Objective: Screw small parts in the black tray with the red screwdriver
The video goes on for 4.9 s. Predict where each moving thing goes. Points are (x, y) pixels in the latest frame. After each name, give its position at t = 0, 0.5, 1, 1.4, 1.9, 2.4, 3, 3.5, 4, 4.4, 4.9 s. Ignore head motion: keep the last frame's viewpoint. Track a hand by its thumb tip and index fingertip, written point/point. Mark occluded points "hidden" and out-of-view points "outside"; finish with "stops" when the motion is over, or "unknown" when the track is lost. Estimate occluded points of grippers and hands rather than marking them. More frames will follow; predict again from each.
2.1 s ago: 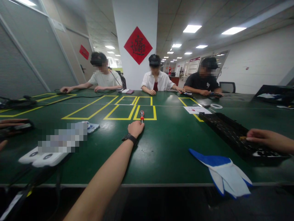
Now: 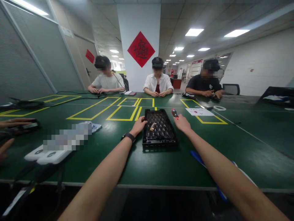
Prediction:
red and black screwdriver: (176, 117) (178, 123) stops
small brass metal part: (153, 126) (155, 126) (154, 127) (155, 132) (155, 136) stops
left hand: (147, 120)/(146, 115) (147, 120)/(148, 115) (147, 120)/(148, 116) (147, 119)/(150, 115) (148, 120)/(150, 115) (148, 120)/(150, 116) (148, 120)/(151, 116) (148, 120)/(150, 115) (148, 120)/(150, 116) (152, 123)/(152, 122) (153, 121)/(153, 122)
right hand: (174, 117)/(177, 118) (160, 122)/(156, 122) (157, 125)/(157, 125) (159, 134)/(157, 132) (159, 138)/(157, 137) stops

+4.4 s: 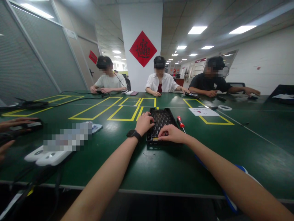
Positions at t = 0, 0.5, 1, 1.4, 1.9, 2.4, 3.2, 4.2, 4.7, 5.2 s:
left hand: (154, 124)/(154, 122) (154, 122)/(154, 122) (158, 124)/(158, 125) (153, 118)/(151, 113) (152, 120)/(151, 116) stops

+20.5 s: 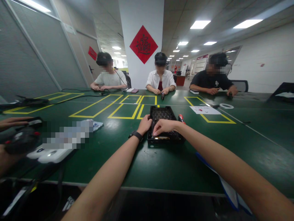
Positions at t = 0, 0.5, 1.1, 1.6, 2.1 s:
red and black screwdriver: (182, 120) (182, 120) (182, 120) (181, 107) (172, 109)
left hand: (150, 119)/(151, 115) (150, 120)/(151, 115) (151, 119)/(151, 115) (151, 120)/(152, 115) (163, 130)/(161, 129)
right hand: (155, 136)/(154, 135) (155, 137)/(153, 137) (176, 117)/(178, 116) (179, 104)/(174, 110) (170, 113)/(166, 113)

